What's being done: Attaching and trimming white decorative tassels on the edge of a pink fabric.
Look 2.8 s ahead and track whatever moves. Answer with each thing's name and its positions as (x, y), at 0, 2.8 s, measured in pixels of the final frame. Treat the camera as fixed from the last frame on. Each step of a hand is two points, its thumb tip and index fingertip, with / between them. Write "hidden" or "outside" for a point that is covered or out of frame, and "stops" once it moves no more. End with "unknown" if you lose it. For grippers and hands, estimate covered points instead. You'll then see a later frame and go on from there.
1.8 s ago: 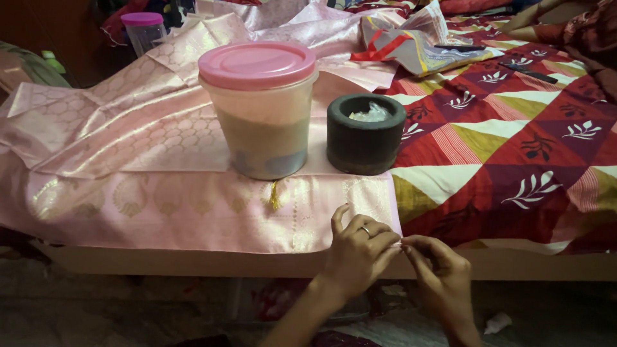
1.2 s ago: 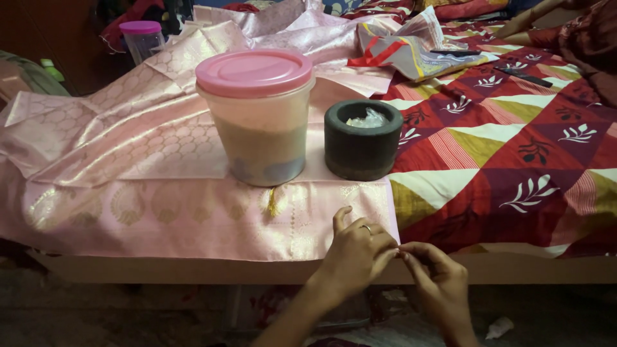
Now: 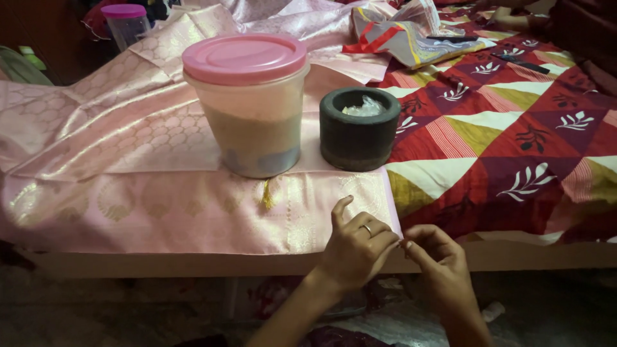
pink fabric with gold pattern: (164, 169) (230, 204)
left hand: (396, 244)/(392, 241) (375, 217)/(374, 216)
right hand: (407, 244)/(409, 236) outside

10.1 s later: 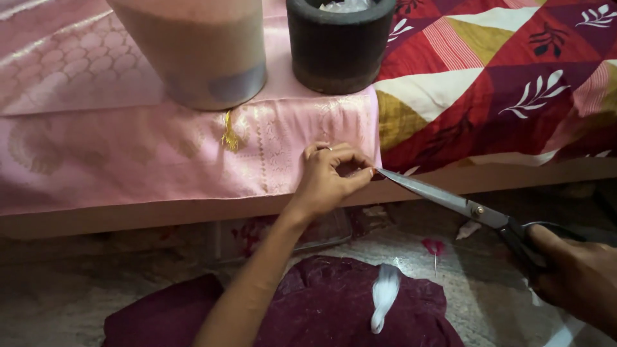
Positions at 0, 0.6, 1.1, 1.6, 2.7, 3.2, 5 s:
pink fabric with gold pattern: (154, 130) (150, 128) (139, 122) (133, 121) (139, 119) (142, 121) (147, 129)
left hand: (373, 175)/(370, 170) (372, 176)/(369, 173) (374, 177)/(373, 173) (377, 177)/(376, 173) (375, 178)/(375, 175) (375, 179)/(373, 178) (360, 192)/(363, 202)
right hand: (512, 262)/(526, 255) (516, 262)/(517, 250) (516, 265)/(529, 252) (510, 262)/(528, 250) (515, 264)/(527, 248) (531, 274)/(525, 246) unknown

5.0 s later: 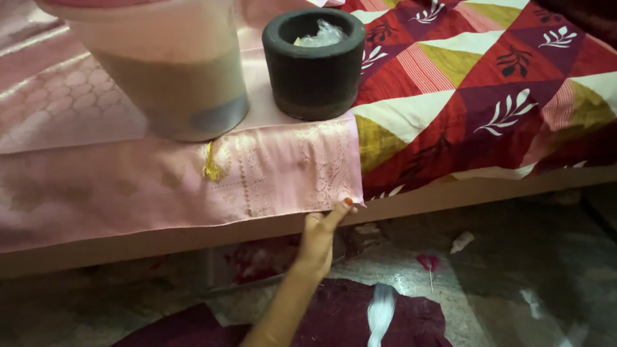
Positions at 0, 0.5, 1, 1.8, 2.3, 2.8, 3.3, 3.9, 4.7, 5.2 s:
white tassel thread bundle: (381, 312) (381, 312) (373, 278) (365, 240) (363, 247) (371, 234) (372, 229) (366, 215) (367, 209) (358, 231)
pink fabric with gold pattern: (135, 154) (126, 147) (119, 146) (125, 151) (128, 153) (121, 152) (102, 145) (114, 149) (105, 149) (111, 151)
left hand: (349, 204)/(353, 213) (356, 208)/(359, 208) (355, 208)/(358, 207) (360, 212)/(363, 221) (362, 213)/(364, 219) (367, 218)/(362, 210) (369, 214)/(375, 202) (368, 209)/(376, 207) (361, 214)/(376, 199) (353, 200)/(375, 198)

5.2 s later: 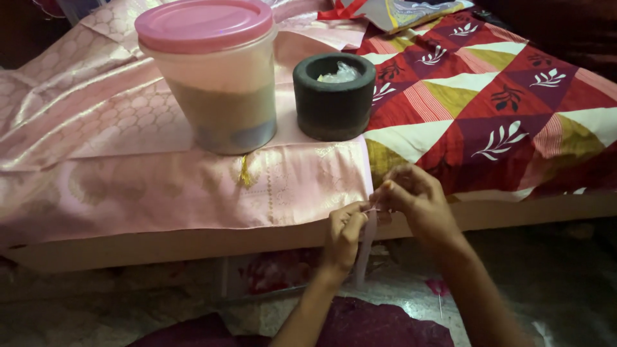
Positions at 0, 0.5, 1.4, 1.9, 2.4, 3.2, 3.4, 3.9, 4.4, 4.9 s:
white tassel thread bundle: (366, 243) (373, 211) (386, 156) (406, 153) (389, 295) (360, 249) (357, 247) (364, 248) (369, 246) (367, 238)
pink fabric with gold pattern: (159, 159) (167, 157) (171, 157) (176, 157) (183, 157) (169, 162) (171, 157) (171, 152) (178, 156) (174, 156)
left hand: (363, 214)/(384, 215) (362, 214)/(381, 213) (368, 220)/(382, 218) (375, 223)/(380, 211) (372, 228)/(365, 227) (360, 246)/(354, 235) (360, 246)/(350, 229) (370, 220)/(380, 220) (368, 217)/(378, 223) (369, 220)/(377, 225)
right hand: (387, 185)/(384, 183) (404, 131)/(404, 128) (424, 44)/(427, 43) (475, 38)/(475, 38) outside (362, 230)/(353, 228) (372, 235)/(360, 237) (375, 244)/(367, 234) outside (401, 245)/(396, 232)

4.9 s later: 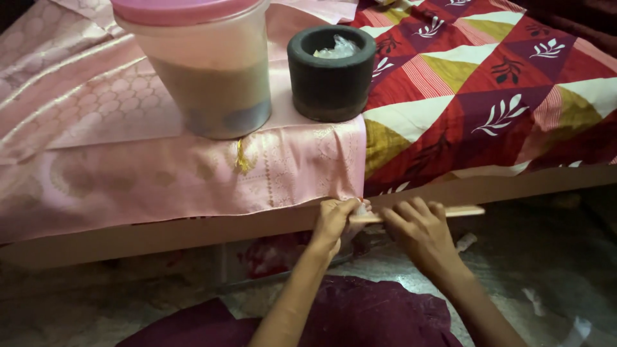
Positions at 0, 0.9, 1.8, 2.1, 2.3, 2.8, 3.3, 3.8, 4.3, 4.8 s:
white tassel thread bundle: (358, 220) (366, 222) (366, 222) (364, 253) (364, 232) (363, 244) (359, 228) (369, 200) (365, 200) (356, 202)
beige comb: (419, 214) (439, 241) (349, 328) stops
pink fabric with gold pattern: (154, 145) (160, 146) (161, 148) (155, 144) (156, 138) (151, 140) (155, 138) (166, 137) (164, 138) (146, 144)
gold thread strand: hidden hidden hidden hidden hidden hidden hidden hidden (261, 149) (260, 176)
left hand: (359, 202)/(367, 207) (368, 208)/(375, 209) (366, 223)/(372, 219) (360, 223)/(354, 213) (366, 207)/(371, 208) (366, 210)/(371, 208) (362, 206)/(365, 209) (357, 206)/(357, 206) (360, 202)/(361, 200) (356, 202)/(358, 199)
right hand: (391, 226)/(386, 213) (397, 226)/(385, 219) (386, 242)/(383, 230) (366, 208)/(356, 212) (370, 214)/(356, 213) (366, 228)/(354, 226) (354, 179)/(349, 171) (280, 152)/(277, 137) (272, 148)/(266, 148) (275, 185)/(271, 186)

